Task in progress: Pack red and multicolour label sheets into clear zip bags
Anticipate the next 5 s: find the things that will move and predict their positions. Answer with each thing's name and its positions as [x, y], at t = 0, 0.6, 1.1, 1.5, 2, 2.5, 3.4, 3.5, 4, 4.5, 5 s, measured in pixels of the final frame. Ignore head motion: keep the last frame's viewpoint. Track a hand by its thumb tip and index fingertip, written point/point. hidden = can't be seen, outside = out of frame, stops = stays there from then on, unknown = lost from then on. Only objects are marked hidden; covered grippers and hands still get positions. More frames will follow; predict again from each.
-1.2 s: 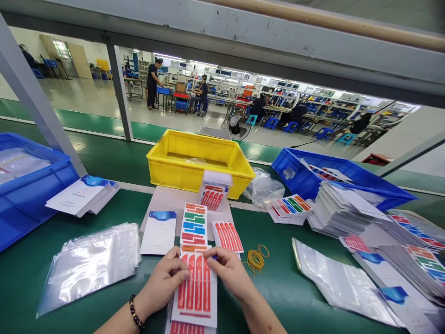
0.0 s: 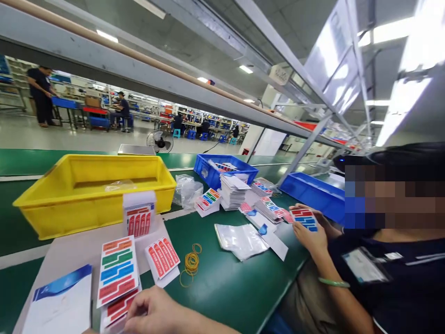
white and blue card: [61, 302] [61, 302] [61, 302] [61, 302] [61, 302] [61, 302] [61, 302] [61, 302] [46, 327] outside outside

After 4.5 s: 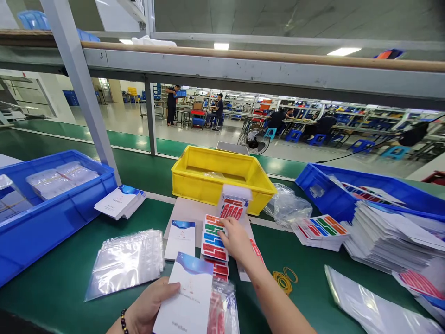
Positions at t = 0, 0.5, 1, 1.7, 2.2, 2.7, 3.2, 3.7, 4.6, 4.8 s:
clear zip bag: [203, 315] [240, 319] [234, 315] [235, 310] [245, 312] [246, 313] [246, 313] [244, 310] hidden hidden
white and blue card: [186, 295] [211, 296] [209, 294] [194, 259] [196, 257] [195, 257] [195, 256] [194, 256] hidden hidden
multicolour label sheet: [215, 238] [214, 237] [216, 234] [205, 290] [205, 289] [204, 289] [205, 290] [204, 289] [204, 299] [203, 302]
red label sheet: [256, 252] [256, 252] [256, 252] [256, 252] [248, 253] [248, 253] [248, 253] [246, 249] [209, 296] [209, 300]
left hand: [183, 283]/[195, 290] [211, 295]/[220, 302] [209, 290]/[217, 297] [207, 265]/[209, 278] [207, 266]/[207, 277] [207, 267]/[206, 277] [208, 266]/[208, 277] [204, 263]/[209, 274] [210, 279]/[217, 289] [211, 280]/[218, 290]
right hand: [221, 232]/[217, 225] [221, 228]/[225, 221] [226, 216]/[227, 220] [235, 253]/[232, 258] [251, 269]/[248, 261] [253, 270]/[249, 262] [251, 269]/[249, 263] [257, 273]/[245, 259] [229, 269]/[228, 267] [227, 271]/[229, 275]

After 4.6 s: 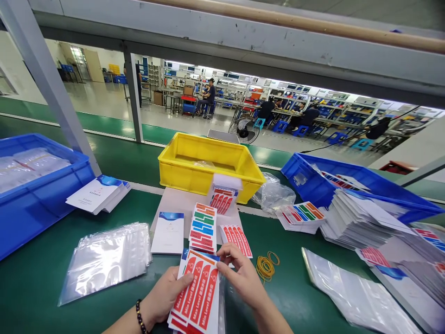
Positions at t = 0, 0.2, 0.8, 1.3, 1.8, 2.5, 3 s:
clear zip bag: hidden hidden [211, 313] [201, 306] [197, 285] [194, 311] [192, 317]
multicolour label sheet: [191, 293] [190, 296] [202, 278] [209, 254] [197, 278] [193, 313] [192, 319]
red label sheet: [197, 290] [196, 294] [205, 274] [212, 252] [199, 276] [193, 318] [192, 322]
left hand: [198, 275]/[205, 283] [198, 276]/[205, 284] [197, 280]/[200, 284] [197, 284]/[198, 295] [193, 272]/[192, 281] [194, 270]/[187, 278] [199, 278]/[193, 287]
right hand: [217, 262]/[216, 259] [215, 264]/[217, 267] [220, 261]/[220, 259] [228, 242]/[226, 238] [212, 259]/[208, 249] [204, 277]/[204, 278] [196, 279]/[199, 287]

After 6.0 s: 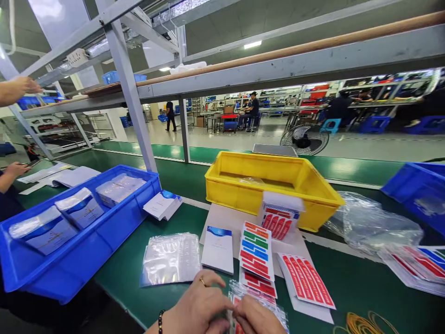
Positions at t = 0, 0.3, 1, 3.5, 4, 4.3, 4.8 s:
clear zip bag: [224, 317] [218, 316] [203, 301] hidden outside outside outside
white and blue card: [218, 249] [218, 249] [212, 264] hidden hidden hidden hidden
multicolour label sheet: [256, 250] [256, 250] [256, 250] [249, 287] [240, 302] [239, 300] [237, 296]
red label sheet: [307, 280] [307, 280] [307, 280] [307, 280] [306, 271] [322, 276] [255, 297]
left hand: [226, 320]/[234, 315] [206, 308]/[205, 315] [197, 266]/[214, 290] [238, 305]/[250, 302] [244, 290]/[251, 298] unknown

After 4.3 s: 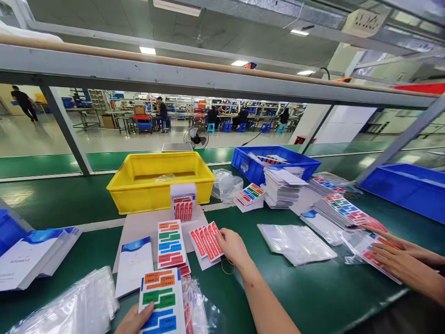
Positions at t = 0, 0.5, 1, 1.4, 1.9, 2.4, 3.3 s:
clear zip bag: [195, 319] [197, 327] [198, 325] [182, 311] [177, 325] [169, 309] [166, 324]
multicolour label sheet: [159, 311] [158, 307] [173, 301] [181, 253] [180, 274] [169, 299] [167, 330]
red label sheet: [207, 240] [156, 305] [164, 298] [174, 248] [163, 266] [145, 294] outside
right hand: [216, 234]/[217, 241] [166, 292]/[178, 300] [183, 270]/[181, 269] [197, 243]/[195, 240] [188, 255]/[189, 256] [176, 280]/[173, 277] [171, 289]/[180, 296]

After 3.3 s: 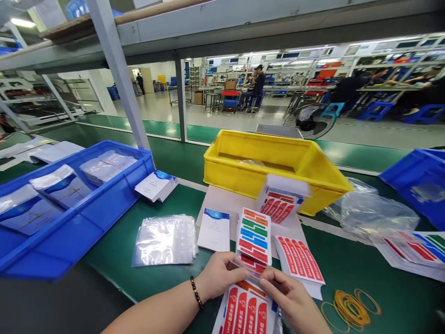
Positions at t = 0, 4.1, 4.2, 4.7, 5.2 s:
clear zip bag: [247, 302] [255, 323] stops
red label sheet: [246, 313] [260, 331] stops
left hand: [250, 272]/[244, 273] [135, 276]/[138, 256] [135, 274]/[137, 255] [135, 269]/[137, 251] [135, 273]/[129, 253]
right hand: [259, 278]/[263, 290] [268, 298]/[260, 284] [269, 294]/[260, 283] [263, 284]/[252, 283] [261, 301]/[259, 286]

